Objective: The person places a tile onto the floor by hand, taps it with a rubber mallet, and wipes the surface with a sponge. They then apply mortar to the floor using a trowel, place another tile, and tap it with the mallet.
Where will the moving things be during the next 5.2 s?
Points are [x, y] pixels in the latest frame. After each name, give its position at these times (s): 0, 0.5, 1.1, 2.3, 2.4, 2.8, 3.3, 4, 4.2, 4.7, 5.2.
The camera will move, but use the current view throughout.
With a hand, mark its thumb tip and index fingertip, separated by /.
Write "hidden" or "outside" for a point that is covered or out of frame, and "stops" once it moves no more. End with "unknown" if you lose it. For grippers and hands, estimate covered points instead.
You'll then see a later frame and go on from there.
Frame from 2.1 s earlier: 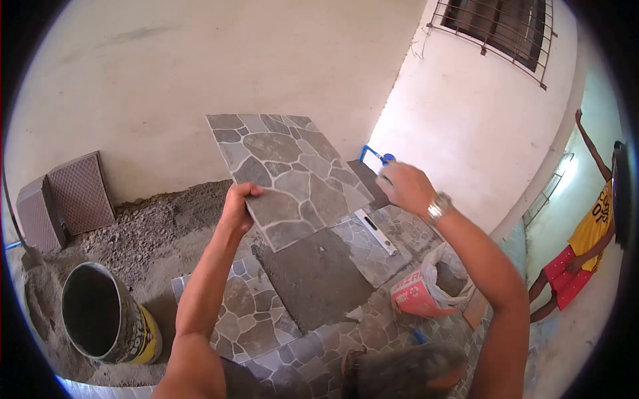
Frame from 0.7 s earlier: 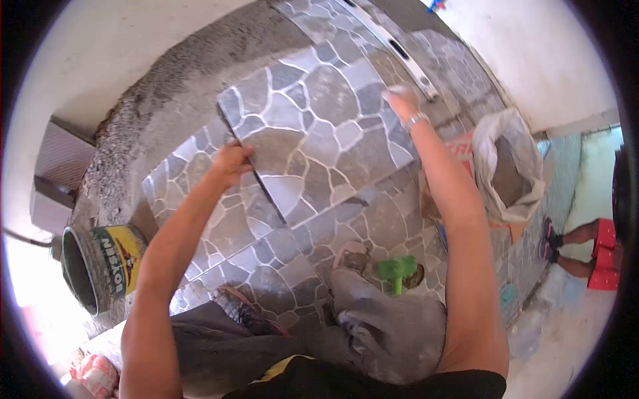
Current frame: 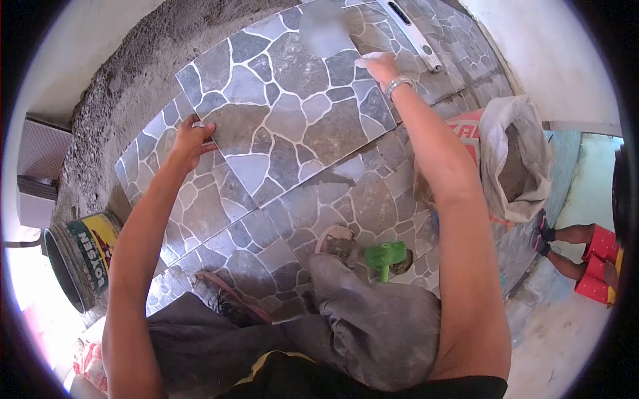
green rubber mallet: [385, 259] [385, 259] [385, 259] [385, 259] [385, 259] [385, 259] [385, 259] [385, 259] [386, 258] [369, 168] [339, 137]
left hand: [213, 123]/[206, 117] [216, 124]/[208, 118] [221, 129]/[213, 128] [237, 170]/[218, 128] [238, 169]/[217, 128] [238, 166]/[218, 126] [238, 173]/[217, 127] [316, 172]/[311, 128] [316, 170]/[311, 128] [297, 167]/[302, 122] [281, 164]/[285, 115]
right hand: [352, 61]/[359, 62] [351, 65]/[356, 65] [354, 68]/[357, 67] [380, 91]/[391, 84] [378, 103]/[390, 96] [371, 105]/[385, 95] [368, 110]/[385, 104] [389, 283]/[399, 279] [386, 295]/[393, 292] [374, 211]/[378, 216] [349, 171]/[353, 177]

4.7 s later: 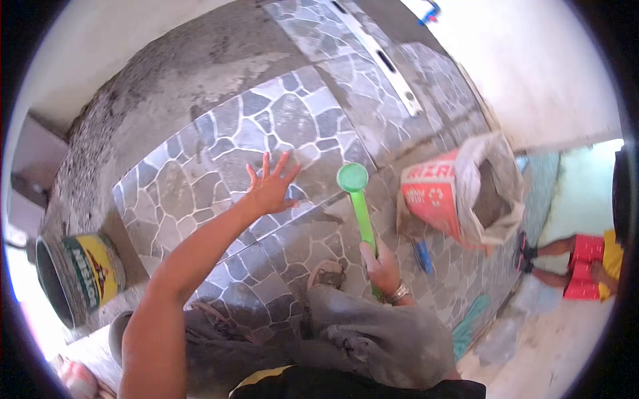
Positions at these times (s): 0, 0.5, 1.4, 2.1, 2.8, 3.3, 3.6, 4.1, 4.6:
green rubber mallet: [359, 207] [332, 180] [329, 179] [320, 172] [291, 111] [283, 135] [280, 123] [276, 114] [273, 115]
left hand: [293, 206]/[299, 166] [279, 203]/[284, 159] [260, 203]/[268, 159] [261, 204]/[270, 158] [260, 203]/[257, 155] [253, 204]/[251, 155] [252, 204]/[247, 155] [252, 203]/[244, 155] [255, 204]/[240, 158]
right hand: [364, 245]/[368, 249] [341, 210]/[343, 216] [339, 218]/[343, 222] [331, 214]/[332, 222] [303, 165]/[305, 169] [307, 163]/[318, 173] [304, 162]/[304, 182] [294, 164]/[293, 181] [286, 168]/[286, 182]

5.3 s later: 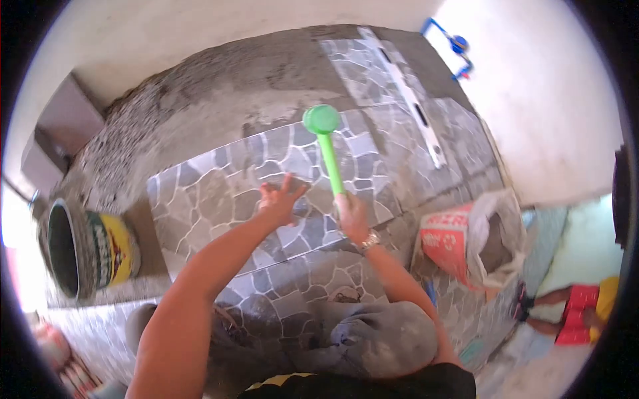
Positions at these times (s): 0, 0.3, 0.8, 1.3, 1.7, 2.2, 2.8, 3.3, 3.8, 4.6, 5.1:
green rubber mallet: [327, 150] [355, 150] [371, 190] [385, 294] [320, 287] [326, 285] [368, 209] [337, 218] [376, 205] [379, 156] [360, 155]
left hand: [291, 228]/[305, 187] [290, 227]/[306, 187] [290, 222]/[308, 181] [289, 219]/[309, 180] [279, 198]/[308, 172] [276, 194]/[301, 172] [277, 206]/[304, 175] [278, 206]/[305, 175] [277, 206]/[309, 175] [277, 205]/[314, 175] [277, 205]/[315, 175]
right hand: [338, 196]/[337, 204] [359, 191]/[354, 202] [373, 222]/[373, 231] [351, 337]/[358, 336] [292, 323]/[299, 324] [315, 323]/[321, 326] [352, 273]/[359, 274] [335, 262]/[336, 272] [361, 251]/[354, 257] [361, 205]/[356, 213] [353, 191]/[350, 203]

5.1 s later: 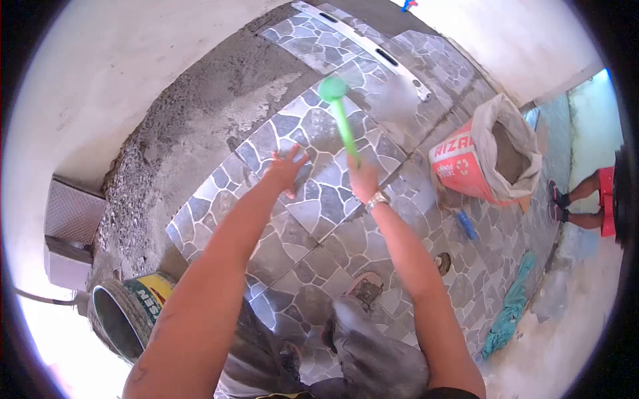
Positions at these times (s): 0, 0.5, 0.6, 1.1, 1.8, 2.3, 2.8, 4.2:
green rubber mallet: [341, 120] [361, 137] [371, 147] [338, 181] [351, 203] [345, 199] [314, 140] [333, 102]
left hand: [288, 198]/[310, 156] [289, 199]/[309, 155] [290, 198]/[311, 155] [287, 200]/[280, 161] [286, 199]/[278, 163] [287, 200]/[278, 162] [287, 199]/[267, 162] [284, 200]/[312, 160]
right hand: [349, 155]/[353, 168] [369, 179]/[368, 194] [375, 189]/[373, 199] [350, 223]/[356, 226] [356, 238]/[362, 244] [364, 228]/[372, 239] [337, 182]/[345, 193] [342, 144]/[341, 158]

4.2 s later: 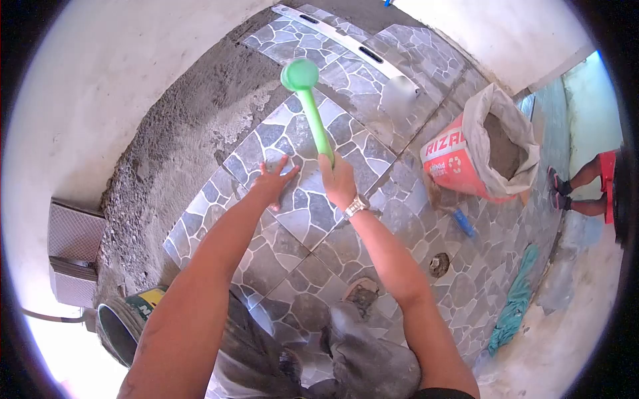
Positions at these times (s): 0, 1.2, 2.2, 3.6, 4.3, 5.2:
green rubber mallet: [310, 110] [341, 147] [356, 182] [344, 216] [330, 210] [331, 227]
left hand: [272, 211]/[298, 169] [295, 199]/[299, 153] [291, 198]/[284, 154] [275, 212]/[272, 172] [275, 212]/[273, 170] [274, 210]/[272, 166]
right hand: [321, 154]/[324, 166] [355, 185]/[359, 195] [363, 204]/[369, 220] [343, 250]/[349, 250] [344, 242]/[352, 251] [345, 250]/[354, 256]

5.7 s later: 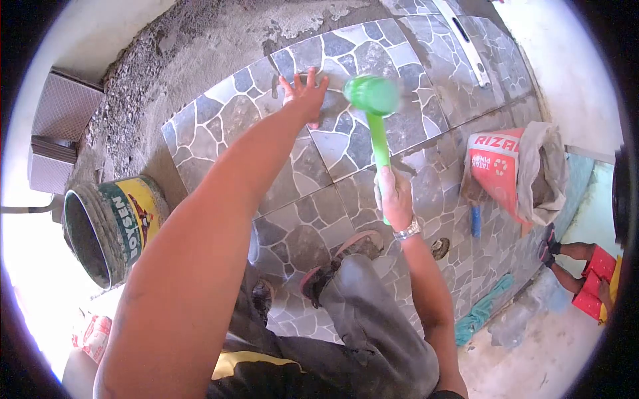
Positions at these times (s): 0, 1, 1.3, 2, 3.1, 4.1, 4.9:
green rubber mallet: [376, 128] [406, 111] [405, 78] [392, 80] [434, 35] [397, 66] [363, 45]
left hand: [313, 126]/[326, 78] [319, 127]/[333, 79] [318, 126]/[332, 78] [319, 126]/[334, 78] [330, 123]/[351, 81] [330, 122]/[351, 78] [330, 123]/[324, 88]
right hand: [385, 167]/[376, 185] [413, 147]/[407, 164] [395, 122]/[390, 131] [399, 122]/[394, 137] [422, 85]/[407, 95] [399, 101]/[399, 117] [363, 92]/[364, 104]

